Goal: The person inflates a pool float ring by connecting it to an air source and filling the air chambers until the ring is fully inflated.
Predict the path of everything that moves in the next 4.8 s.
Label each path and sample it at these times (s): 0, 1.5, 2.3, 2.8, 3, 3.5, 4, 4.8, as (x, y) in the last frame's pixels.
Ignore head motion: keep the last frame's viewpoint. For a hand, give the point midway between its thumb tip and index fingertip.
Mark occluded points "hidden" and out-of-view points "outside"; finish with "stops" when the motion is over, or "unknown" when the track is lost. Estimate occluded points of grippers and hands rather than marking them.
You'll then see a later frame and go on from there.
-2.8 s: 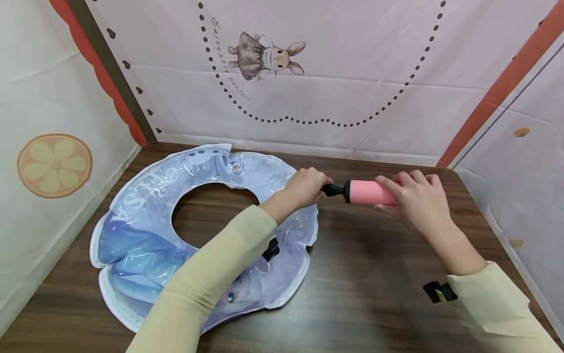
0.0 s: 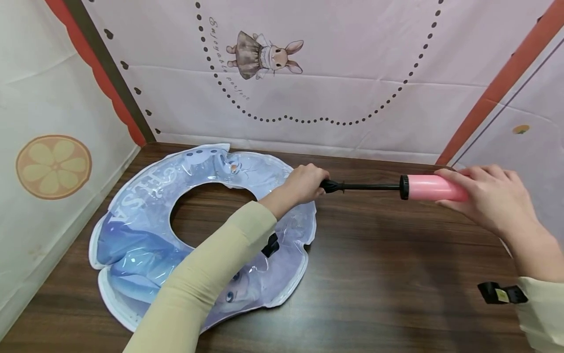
pink hand air pump with black nozzle: (418, 187) (370, 181) (412, 183) (368, 181) (373, 180) (427, 180) (367, 180) (373, 182)
right hand: (431, 189) (378, 183) (425, 185) (376, 181) (384, 182) (442, 182) (373, 181) (336, 181)

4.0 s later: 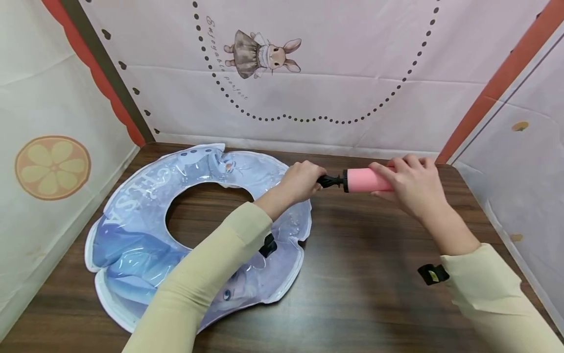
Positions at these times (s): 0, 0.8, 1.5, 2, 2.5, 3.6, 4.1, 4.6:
blue printed inflatable swim ring: (159, 231) (159, 232) (157, 232) (157, 228) (155, 222) (159, 222) (162, 221) (165, 220)
pink hand air pump with black nozzle: (366, 179) (372, 182) (374, 182) (375, 182) (376, 180) (378, 183) (379, 187) (380, 190)
left hand: (317, 185) (318, 185) (318, 186) (305, 173) (288, 181) (292, 183) stops
right hand: (372, 180) (335, 181) (331, 183) (333, 183) (333, 181) (336, 184) (339, 187) (342, 188)

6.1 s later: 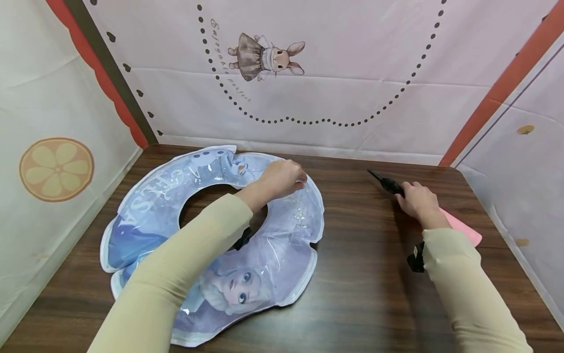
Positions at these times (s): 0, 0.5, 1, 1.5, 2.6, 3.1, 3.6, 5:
right hand: (399, 192) (398, 194) (392, 182) (343, 182) (312, 181) (310, 182) (308, 183) (304, 186)

